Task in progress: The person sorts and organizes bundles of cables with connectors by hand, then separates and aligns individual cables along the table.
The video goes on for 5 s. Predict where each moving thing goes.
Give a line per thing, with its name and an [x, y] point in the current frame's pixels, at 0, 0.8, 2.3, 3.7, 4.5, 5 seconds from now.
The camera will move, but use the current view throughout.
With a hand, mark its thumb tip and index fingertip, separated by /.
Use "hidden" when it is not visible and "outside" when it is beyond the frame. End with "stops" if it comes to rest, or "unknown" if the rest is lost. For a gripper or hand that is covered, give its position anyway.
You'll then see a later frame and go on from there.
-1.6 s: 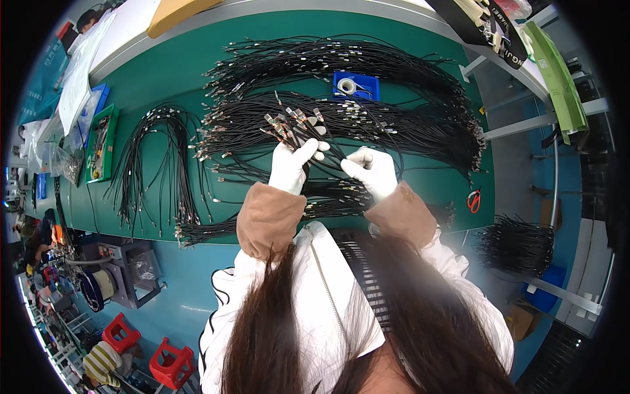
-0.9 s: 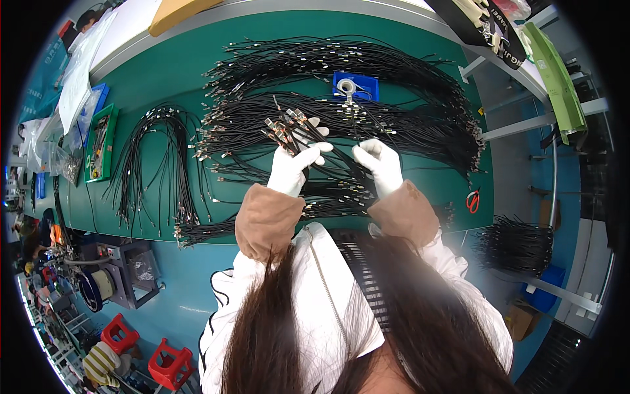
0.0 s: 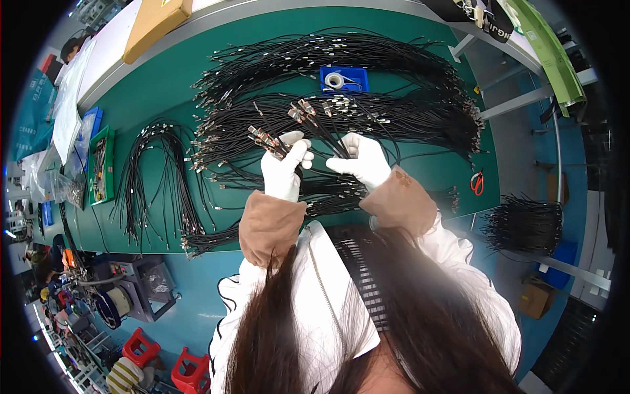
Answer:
bundle of black cables with metal connectors: [325, 183] [323, 185] [364, 187] [372, 176] [357, 175] [333, 185]
left hand: [301, 143]/[299, 136] [305, 141]/[301, 139] [289, 147]/[297, 153] [294, 128]/[304, 138] [282, 124]/[291, 135] [253, 127]/[265, 131]
right hand: [329, 165]/[335, 151] [332, 162]/[332, 157] [386, 138]/[387, 130] [422, 129]/[421, 140] [369, 127]/[366, 137] [359, 187]/[339, 175]

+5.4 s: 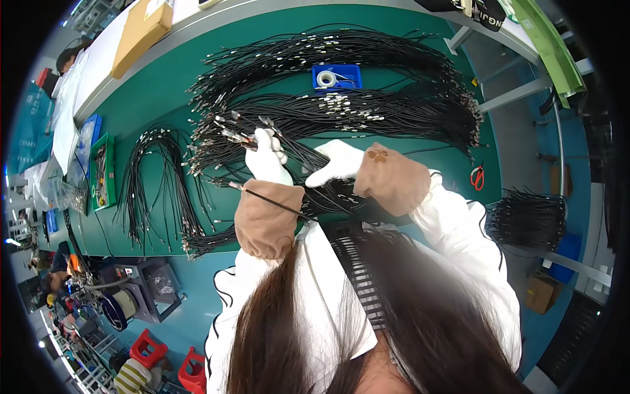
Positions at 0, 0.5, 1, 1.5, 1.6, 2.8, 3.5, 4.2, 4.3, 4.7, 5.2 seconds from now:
bundle of black cables with metal connectors: [320, 192] [314, 193] [329, 189] [363, 179] [359, 176] [368, 177] [377, 175] [350, 160] stops
left hand: [258, 129]/[270, 134] [255, 120]/[263, 124] [241, 125]/[254, 127] [224, 115]/[236, 122] [232, 115]/[243, 123] [264, 111]/[272, 120] [224, 129]/[232, 136] [228, 112]/[236, 122] [231, 107]/[240, 116] [232, 107]/[244, 112] unknown
right hand: [311, 185]/[315, 174] [330, 198]/[311, 178] [395, 135]/[391, 133] [470, 126]/[459, 124] [461, 127]/[451, 125] [469, 163]/[466, 162] [482, 144]/[478, 140] [426, 87]/[430, 97] [426, 89]/[442, 95] [417, 94]/[415, 97] [416, 161]/[419, 157]

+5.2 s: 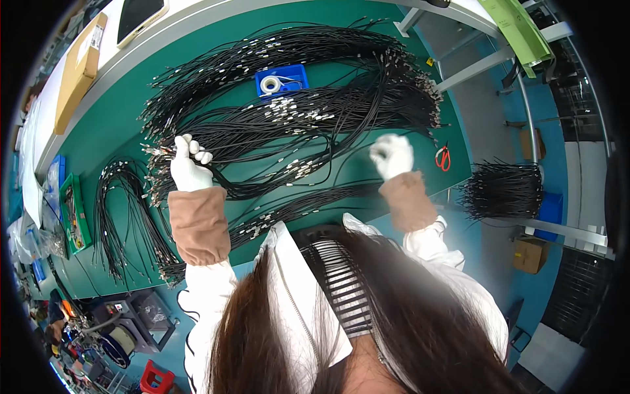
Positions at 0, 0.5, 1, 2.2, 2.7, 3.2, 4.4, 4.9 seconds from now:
single black cable with connectors: hidden hidden hidden hidden hidden [346, 150] [367, 131] [380, 115]
right hand: [373, 155]/[376, 150] [350, 90]/[339, 73] [362, 102]/[368, 90] [343, 120]/[345, 115] [337, 147]/[337, 149] [361, 126]/[358, 133] [370, 124]/[368, 129] [395, 103]/[391, 105]

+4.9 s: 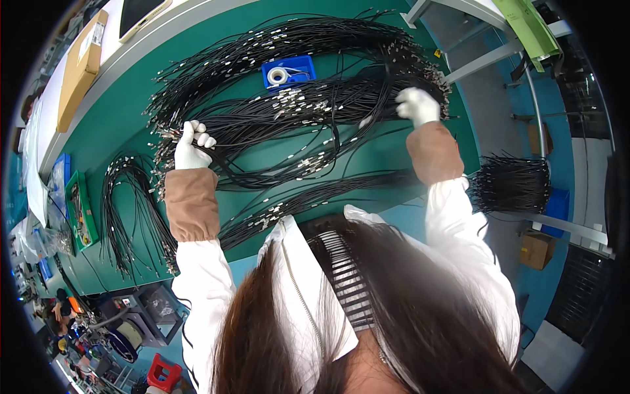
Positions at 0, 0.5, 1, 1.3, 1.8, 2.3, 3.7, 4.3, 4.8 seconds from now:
bundle of black cables with metal connectors: [311, 164] [311, 162] [312, 165] [314, 164] [315, 163] [301, 168] [278, 148] [294, 157] [312, 157]
single black cable with connectors: [389, 106] [427, 96] [469, 96] [497, 130] [518, 117] [384, 35] hidden hidden hidden
right hand: [404, 94]/[400, 96] [463, 84]/[452, 81] [535, 105]/[530, 98] [556, 119]/[547, 119] unknown

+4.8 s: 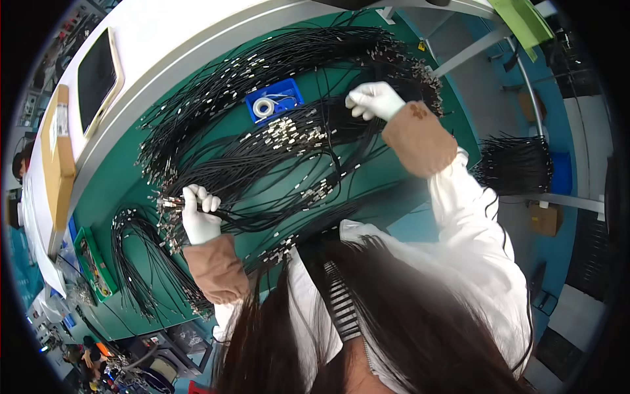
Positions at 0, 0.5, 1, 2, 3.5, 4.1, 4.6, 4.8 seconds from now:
bundle of black cables with metal connectors: [315, 191] [321, 202] [319, 207] hidden [311, 207] [316, 203] stops
single black cable with connectors: hidden hidden hidden [356, 191] [367, 169] [368, 168] [370, 186] [364, 180]
left hand: [183, 189]/[196, 191] [190, 202]/[202, 203] [192, 212]/[204, 214] unknown
right hand: [352, 94]/[348, 101] [325, 148]/[327, 137] [358, 160]/[358, 146] [372, 178]/[366, 174] [458, 127]/[444, 126] [461, 137]/[450, 137] [402, 156]/[404, 154] [369, 175]/[365, 169]

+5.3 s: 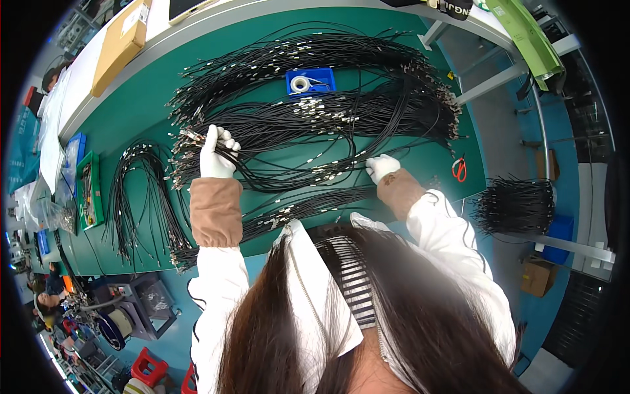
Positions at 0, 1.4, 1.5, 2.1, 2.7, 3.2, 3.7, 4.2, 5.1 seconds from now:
bundle of black cables with metal connectors: [323, 172] [302, 147] [316, 143] [301, 133] [313, 156] [323, 174] [326, 172] [327, 172] [333, 173]
single black cable with connectors: [366, 165] hidden [37, 214] [107, 186] hidden hidden hidden hidden hidden
left hand: [210, 127]/[219, 132] [235, 118]/[242, 117] [239, 109]/[246, 108] [267, 106]/[268, 102] [242, 124]/[249, 123] [225, 118]/[236, 118] [201, 129]/[208, 129] [209, 129]/[217, 125] [218, 125]/[227, 131]

